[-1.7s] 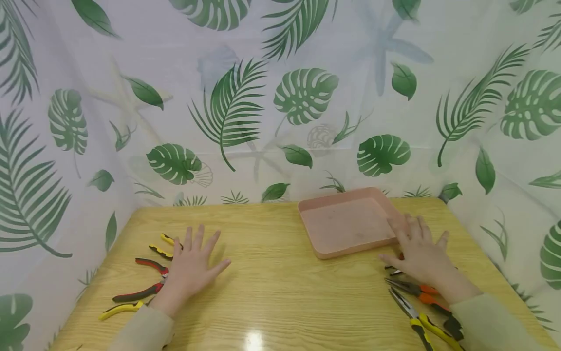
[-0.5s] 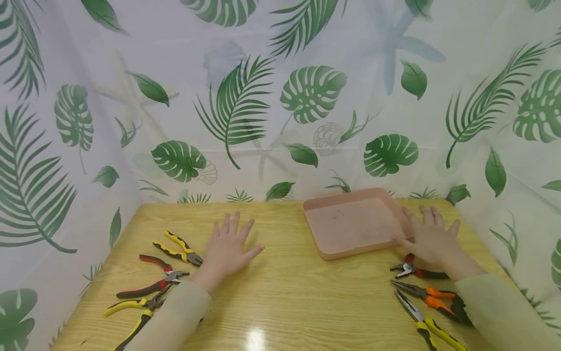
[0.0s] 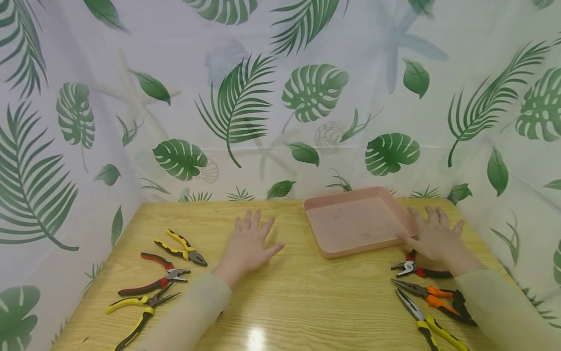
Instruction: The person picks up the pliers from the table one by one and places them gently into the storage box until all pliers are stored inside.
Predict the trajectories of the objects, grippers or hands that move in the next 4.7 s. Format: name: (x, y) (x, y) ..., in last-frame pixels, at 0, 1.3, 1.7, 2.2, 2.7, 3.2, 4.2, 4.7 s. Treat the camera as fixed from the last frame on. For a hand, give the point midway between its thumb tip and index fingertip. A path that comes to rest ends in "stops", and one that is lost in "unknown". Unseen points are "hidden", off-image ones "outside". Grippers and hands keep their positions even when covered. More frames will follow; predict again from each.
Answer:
pink plastic tray: (357, 221) (357, 221) (357, 221) (357, 222) (354, 222) (349, 223) (340, 225) (333, 228)
left hand: (288, 226) (319, 222) (320, 223) unknown
right hand: (401, 216) (405, 213) (404, 216) (406, 218) (402, 217) (398, 220) (389, 224) (384, 226)

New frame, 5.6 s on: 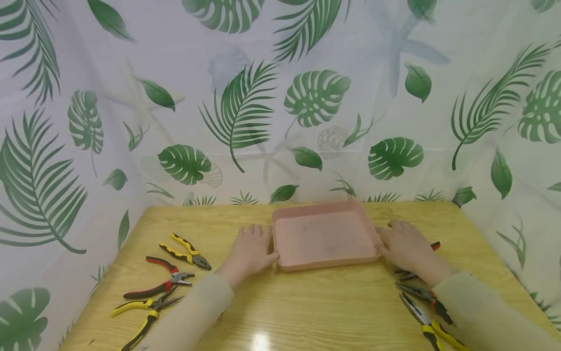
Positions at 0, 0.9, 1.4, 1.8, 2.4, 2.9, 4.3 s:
pink plastic tray: (323, 236) (314, 239) (310, 241) (308, 242) (298, 248) (294, 252) (291, 257)
left hand: (284, 233) (275, 237) (271, 237) (268, 238) (260, 243) (254, 247) (251, 248)
right hand: (375, 233) (367, 237) (362, 238) (359, 240) (352, 244) (349, 248) (346, 255)

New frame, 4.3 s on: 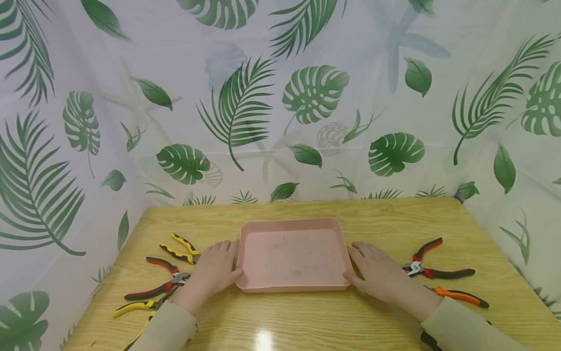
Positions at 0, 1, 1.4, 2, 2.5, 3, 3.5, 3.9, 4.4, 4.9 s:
right hand: (348, 252) (348, 253) (347, 253) (353, 248) (358, 242) (365, 239) (374, 235) (380, 235) (389, 237) (393, 239)

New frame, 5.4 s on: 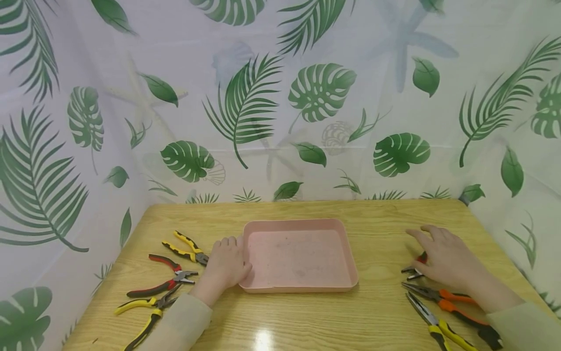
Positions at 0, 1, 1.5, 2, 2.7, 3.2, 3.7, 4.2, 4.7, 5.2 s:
right hand: (405, 241) (419, 245) (424, 251) (426, 256) (424, 256) (423, 258) (420, 258) (419, 258) (418, 258) (422, 253)

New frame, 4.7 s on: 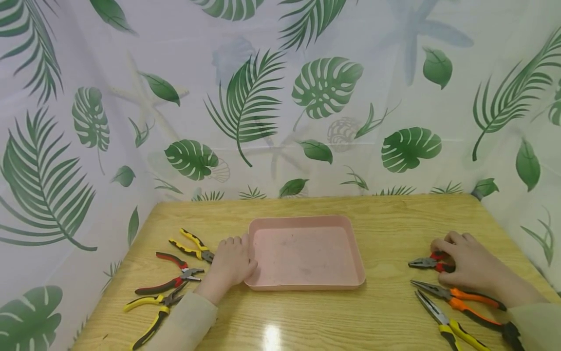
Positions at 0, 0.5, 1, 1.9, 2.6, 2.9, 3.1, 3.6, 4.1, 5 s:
red and black pliers: (440, 262) (442, 259) (440, 253) (429, 248) (418, 245) (413, 243) (410, 242) (403, 238) (392, 233) (369, 243)
right hand: (428, 257) (432, 252) (432, 247) (421, 241) (411, 238) (407, 238) (404, 237) (398, 233) (388, 228) (368, 238)

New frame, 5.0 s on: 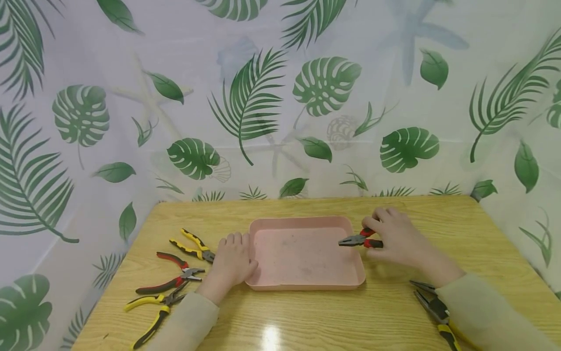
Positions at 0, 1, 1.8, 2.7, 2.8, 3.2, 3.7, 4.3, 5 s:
red and black pliers: (368, 239) (346, 236) (330, 234) (317, 237) (317, 238) (312, 240) (308, 241) (306, 244) (306, 245)
right hand: (367, 234) (346, 231) (332, 230) (321, 233) (320, 234) (318, 236) (314, 237) (312, 239) (309, 233)

